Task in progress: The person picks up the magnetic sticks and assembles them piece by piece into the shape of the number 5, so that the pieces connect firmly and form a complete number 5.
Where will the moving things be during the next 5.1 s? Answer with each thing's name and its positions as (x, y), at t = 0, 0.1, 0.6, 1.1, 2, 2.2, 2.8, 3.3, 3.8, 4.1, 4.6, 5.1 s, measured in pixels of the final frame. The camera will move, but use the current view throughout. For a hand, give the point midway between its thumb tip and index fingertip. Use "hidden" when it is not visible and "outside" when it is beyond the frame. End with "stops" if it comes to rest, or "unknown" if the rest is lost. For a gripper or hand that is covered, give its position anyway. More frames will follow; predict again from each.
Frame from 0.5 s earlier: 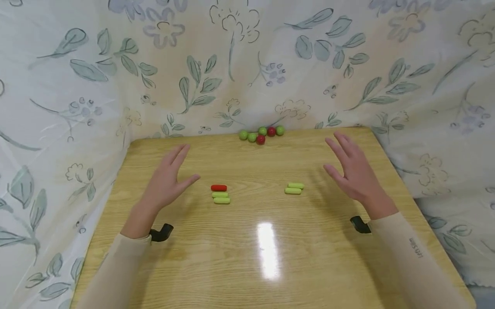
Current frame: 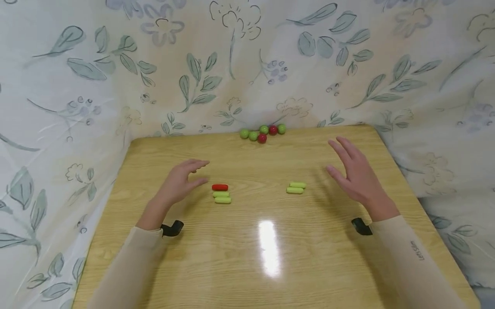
red magnetic stick: (220, 187) (220, 187) (220, 187) (220, 187) (221, 187) (221, 186) (230, 173) (239, 163) (248, 164) (249, 168) stops
left hand: (208, 172) (211, 174) (217, 181) (218, 184) (219, 186) (219, 186) (229, 174) (238, 164) (246, 165) (248, 168) stops
right hand: (329, 154) (329, 154) (325, 155) (325, 156) (327, 160) (326, 161) (322, 161) (318, 161) (314, 159) (314, 160) (304, 157) (290, 146)

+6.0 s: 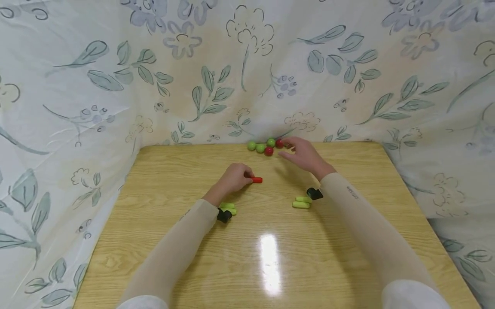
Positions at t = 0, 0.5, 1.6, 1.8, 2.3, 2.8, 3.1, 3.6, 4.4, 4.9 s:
red magnetic ball: (268, 151) (268, 151) (268, 150) (268, 150) (268, 150) (271, 151) (273, 151) (274, 152) (275, 161) (276, 169)
right hand: (281, 148) (276, 146) (270, 150) (269, 149) (270, 150) (272, 150) (275, 151) (276, 152) (276, 161) (278, 170)

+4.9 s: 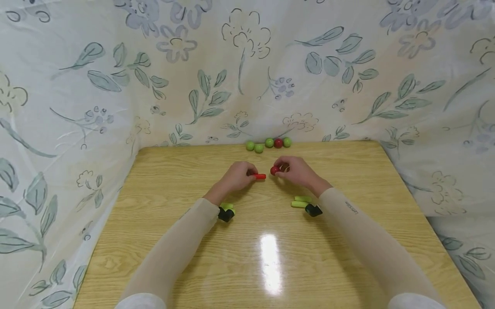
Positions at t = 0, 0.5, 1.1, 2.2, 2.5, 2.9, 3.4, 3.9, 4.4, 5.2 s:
left hand: (258, 177) (261, 177) (262, 179) (257, 174) (256, 169) (251, 155) (249, 146) (248, 143) (252, 142) (250, 146)

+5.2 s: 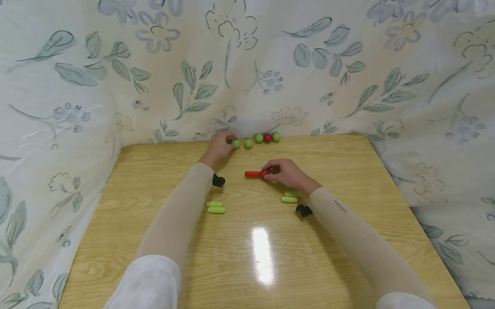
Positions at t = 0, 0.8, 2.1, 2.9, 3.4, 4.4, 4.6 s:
green magnetic ball: (236, 144) (236, 156) (237, 172) (241, 174) stops
left hand: (238, 142) (239, 155) (240, 171) (244, 173) stops
right hand: (265, 175) (265, 174) (265, 174) (266, 174) (269, 173) (281, 175) (288, 178)

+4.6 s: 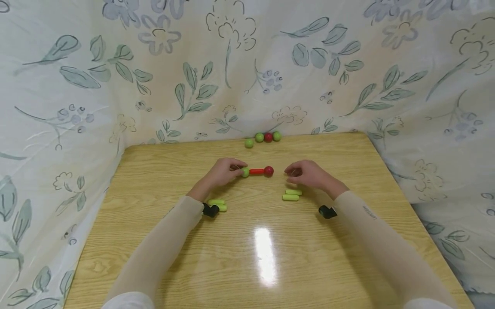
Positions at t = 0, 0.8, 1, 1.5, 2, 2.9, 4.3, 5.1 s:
lime green magnetic stick: (294, 192) (294, 192) (294, 192) (293, 191) (292, 191) (290, 190) (288, 189) (283, 185)
right hand: (288, 177) (295, 188) (295, 189) (296, 191) (296, 192) (294, 189) (290, 189) (285, 185)

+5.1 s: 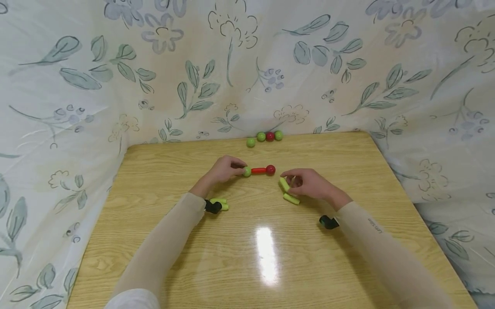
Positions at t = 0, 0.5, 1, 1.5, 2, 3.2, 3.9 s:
lime green magnetic stick: (285, 185) (274, 183) (260, 184) (251, 185) (249, 183) stops
right hand: (287, 185) (276, 183) (262, 184) (252, 185) (250, 183) (250, 184) (247, 186)

